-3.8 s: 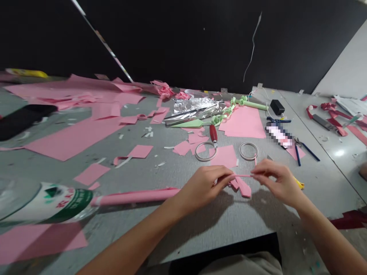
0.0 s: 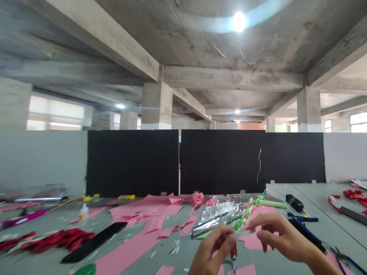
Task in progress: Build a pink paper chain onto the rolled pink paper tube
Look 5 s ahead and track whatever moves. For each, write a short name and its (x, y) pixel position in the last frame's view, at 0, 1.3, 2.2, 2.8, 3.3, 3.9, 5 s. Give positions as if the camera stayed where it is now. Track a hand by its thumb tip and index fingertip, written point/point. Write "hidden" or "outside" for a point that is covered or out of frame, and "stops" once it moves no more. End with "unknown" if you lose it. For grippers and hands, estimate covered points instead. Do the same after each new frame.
thin white tape roll: (241, 231) (246, 216) (249, 225) (249, 223) (248, 222) (246, 222) (247, 211)
right hand: (253, 232)/(247, 230) (261, 237)/(248, 237) (261, 235)/(250, 236) (262, 236)/(250, 238) (260, 239)/(253, 245) (260, 237)/(247, 240) (248, 224)/(257, 246)

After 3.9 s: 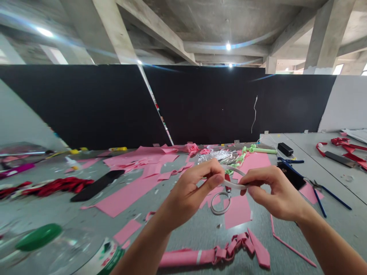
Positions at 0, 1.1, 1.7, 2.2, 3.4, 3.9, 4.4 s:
thin white tape roll: (233, 178) (235, 166) (241, 161) (265, 137) (250, 178) stops
small piece of white tape: hidden hidden hidden hidden (264, 192) (279, 206) (288, 217)
left hand: (224, 173)/(219, 188) (229, 174)/(234, 182) (233, 174)/(235, 175) (198, 150)/(194, 147) (247, 190)/(248, 187) unknown
right hand: (250, 191)/(234, 194) (236, 178)/(246, 196) (236, 177)/(243, 189) (252, 157)/(251, 167) (264, 193)/(268, 196) (286, 230)/(283, 207) (294, 245)/(287, 220)

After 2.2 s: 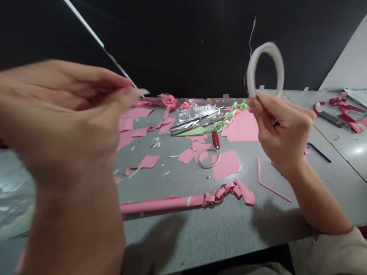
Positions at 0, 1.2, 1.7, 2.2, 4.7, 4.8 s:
thin rolled pink paper stick: (276, 192) (276, 192) (276, 192) (274, 193) (251, 160) (252, 158)
thin white tape roll: (265, 74) (239, 137) stops
small piece of white tape: hidden (255, 150) (268, 162) (274, 171) (266, 132) (266, 132)
left hand: (149, 84)/(139, 78) (235, 147)/(236, 145) unknown
right hand: (243, 104)/(241, 121) (255, 151)/(259, 154) (271, 181)/(270, 163) (276, 192)/(273, 174) (252, 157)/(265, 134) (252, 157)/(265, 135)

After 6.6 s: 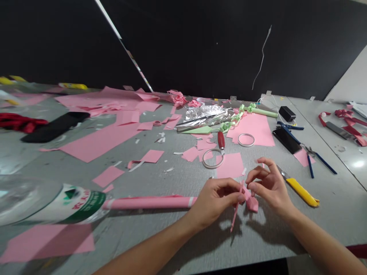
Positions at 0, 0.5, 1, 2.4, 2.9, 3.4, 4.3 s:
thin rolled pink paper stick: (237, 207) (238, 208) (236, 206) (227, 174) (227, 173) (228, 171) (216, 172)
small piece of white tape: (259, 163) (259, 163) hidden hidden hidden hidden (243, 171)
left hand: (247, 198)/(246, 197) (248, 199)/(247, 199) (247, 193)/(246, 198) (225, 164)/(229, 167) (223, 164)/(226, 167) (225, 163)/(223, 171) (233, 173)/(231, 173)
right hand: (249, 185)/(256, 163) (245, 187)/(255, 162) (252, 182)/(253, 185) (244, 190)/(247, 164) (242, 189)/(245, 165) (252, 183)/(252, 168) (247, 180)/(248, 181)

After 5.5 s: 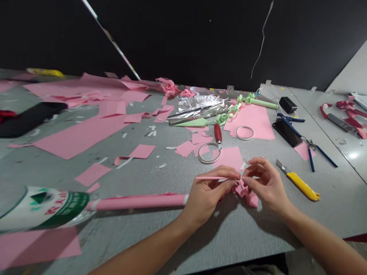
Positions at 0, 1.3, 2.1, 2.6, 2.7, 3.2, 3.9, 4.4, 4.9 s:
thin rolled pink paper stick: (218, 178) (212, 179) (226, 190) (234, 198) (235, 199) (238, 202) (241, 208) (239, 245) (238, 221)
small piece of white tape: (244, 167) hidden (248, 164) hidden hidden hidden (244, 191) (248, 216) (245, 199)
left hand: (238, 179)/(241, 180) (233, 175)/(236, 177) (244, 187)/(246, 192) (244, 185)/(241, 188) (244, 186)/(242, 189) (247, 191)/(248, 194) (253, 202)/(252, 209) (255, 233)/(245, 257) (250, 203)/(233, 228)
right hand: (242, 179)/(247, 165) (248, 172)/(250, 169) (244, 181)/(252, 166) (243, 181)/(247, 184) (243, 180)/(247, 184) (241, 184)/(245, 186) (244, 198)/(247, 188) (247, 225)/(238, 203) (250, 185)/(244, 188)

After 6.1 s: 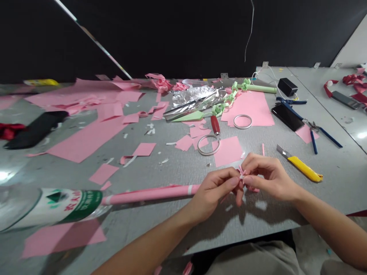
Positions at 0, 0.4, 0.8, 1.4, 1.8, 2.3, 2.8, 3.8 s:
thin rolled pink paper stick: (241, 180) (241, 177) (240, 174) (233, 171) (237, 181) (237, 186) stops
small piece of white tape: (241, 176) hidden hidden hidden hidden (238, 167) (239, 168) (238, 171)
left hand: (241, 178)/(239, 191) (240, 174)/(240, 189) (241, 172)/(238, 191) (232, 166)/(236, 175) (238, 171)/(239, 186) (231, 171)/(235, 177) (231, 171)/(236, 177) (232, 172)/(235, 180)
right hand: (242, 181)/(243, 184) (242, 179)/(245, 182) (241, 182)/(242, 185) (235, 177)/(237, 176) (232, 183)/(234, 182) (231, 187)/(235, 183) (230, 185)/(234, 184) (232, 189)/(237, 185)

